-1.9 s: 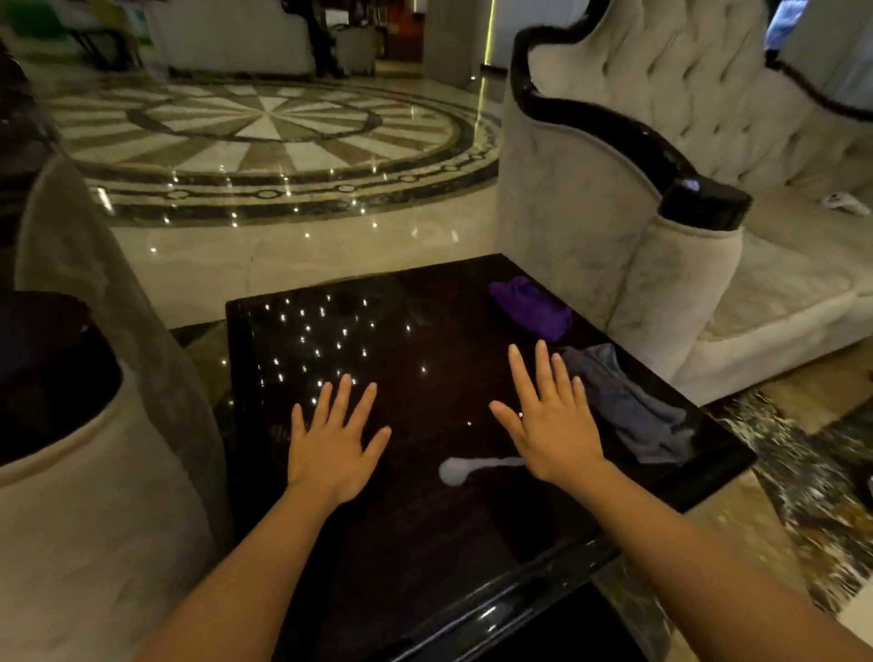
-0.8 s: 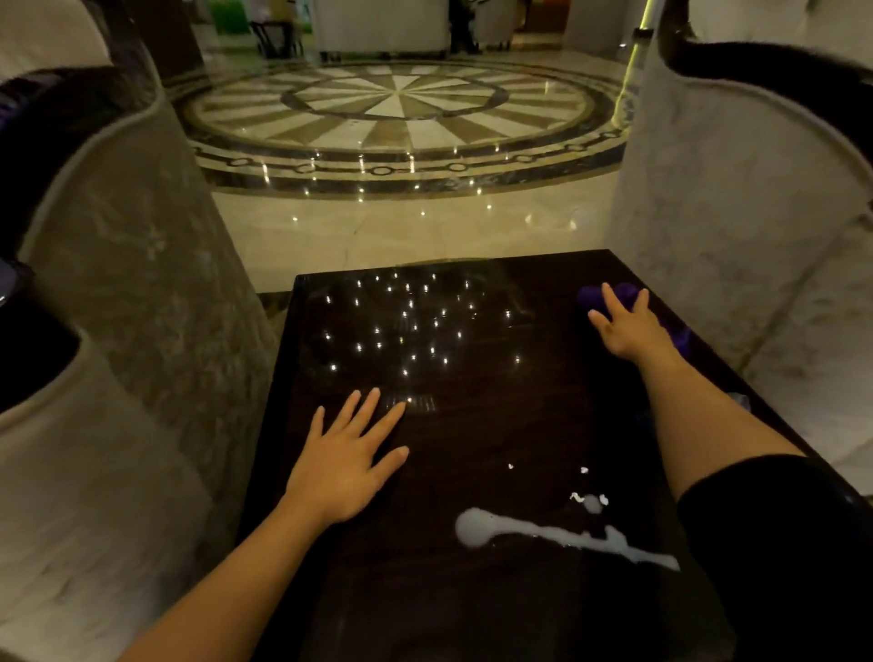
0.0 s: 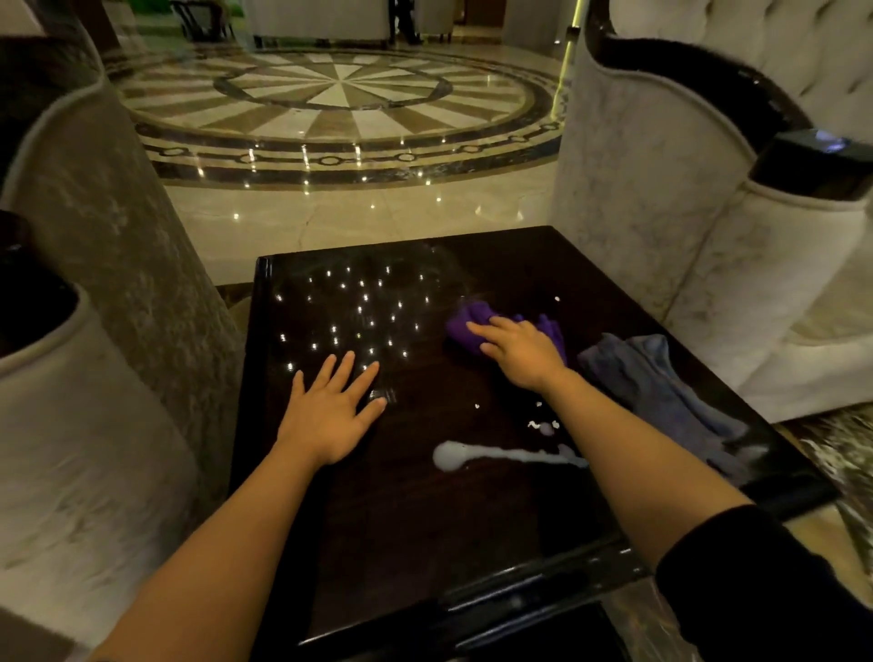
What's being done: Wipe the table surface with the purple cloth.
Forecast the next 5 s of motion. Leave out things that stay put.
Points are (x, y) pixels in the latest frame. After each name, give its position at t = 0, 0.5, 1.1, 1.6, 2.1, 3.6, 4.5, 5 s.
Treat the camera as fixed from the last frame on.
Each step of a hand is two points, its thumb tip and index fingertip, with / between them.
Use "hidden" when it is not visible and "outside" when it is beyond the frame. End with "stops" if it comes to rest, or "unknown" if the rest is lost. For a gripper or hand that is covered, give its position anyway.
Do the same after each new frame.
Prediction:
purple cloth: (502, 334) (467, 438) (468, 618) (544, 453) (566, 276) (506, 365) (539, 497) (511, 543)
left hand: (382, 396)/(372, 357) (377, 397)/(371, 363) (371, 426)/(367, 389) (374, 410)/(370, 374) (382, 378)/(379, 348) (384, 380)/(380, 351) (360, 444)/(365, 405) (363, 485)/(369, 439)
right hand: (483, 339)/(468, 318) (450, 455)/(424, 426) (465, 652)/(427, 628) (551, 446)/(525, 415) (567, 256)/(553, 241) (499, 371)/(480, 358) (520, 497)/(500, 470) (498, 546)/(476, 512)

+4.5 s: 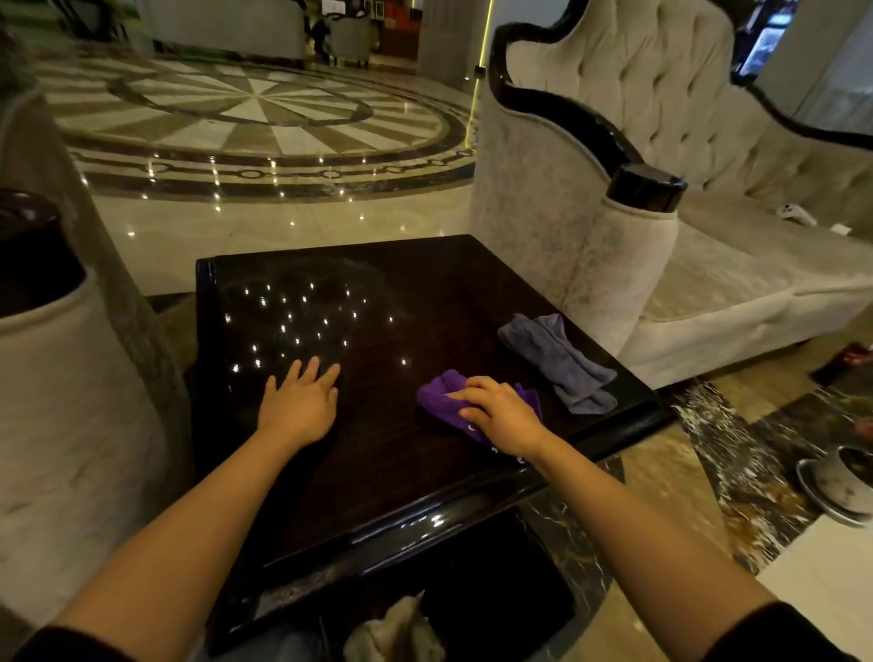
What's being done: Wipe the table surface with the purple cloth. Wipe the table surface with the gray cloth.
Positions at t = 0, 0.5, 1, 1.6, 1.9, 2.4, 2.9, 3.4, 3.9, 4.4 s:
purple cloth: (473, 404) (456, 432) (487, 499) (499, 482) (493, 476) (497, 478) (506, 453) (488, 315) (489, 249) (509, 276)
left hand: (334, 382)/(333, 356) (341, 407)/(340, 377) (430, 518)/(437, 453) (439, 638)/(447, 577) (471, 618)/(480, 548) (475, 527)/(474, 452) (438, 570)/(439, 540) (366, 340)/(356, 312) (347, 338)/(339, 316) (358, 346)/(352, 322)
right hand: (460, 403)/(445, 390) (447, 430)/(429, 414) (475, 476)/(466, 449) (490, 454)/(486, 430) (486, 449)/(483, 425) (492, 445)/(484, 424) (499, 419)/(491, 398) (479, 299)/(492, 296) (487, 240)/(486, 236) (511, 273)/(513, 266)

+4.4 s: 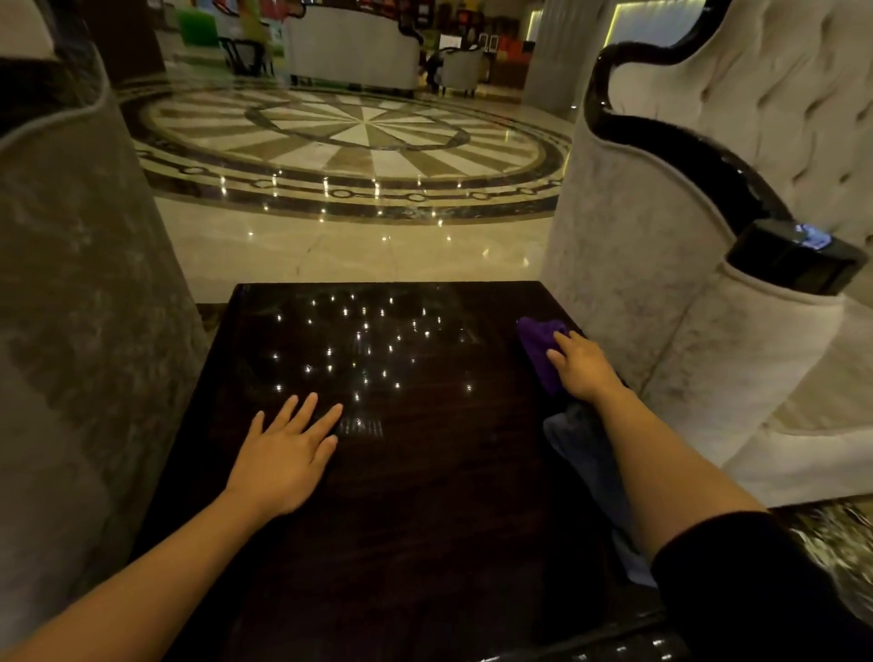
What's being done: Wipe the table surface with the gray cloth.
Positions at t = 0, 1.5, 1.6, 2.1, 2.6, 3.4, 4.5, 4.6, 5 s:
gray cloth: (595, 478) (478, 568) (457, 605) (490, 465) (495, 400) (357, 574) (599, 457) (602, 460) (609, 467)
left hand: (334, 432)/(337, 395) (323, 420)/(323, 384) (322, 423)/(323, 387) (301, 456)/(305, 414) stops
right hand: (552, 348)/(558, 335) (434, 566)/(416, 512) (419, 592)/(398, 537) (470, 414)/(456, 376) (471, 369)/(476, 346) (332, 559)/(306, 517) (575, 411)/(584, 384) (561, 419)/(581, 393) (535, 438)/(557, 397)

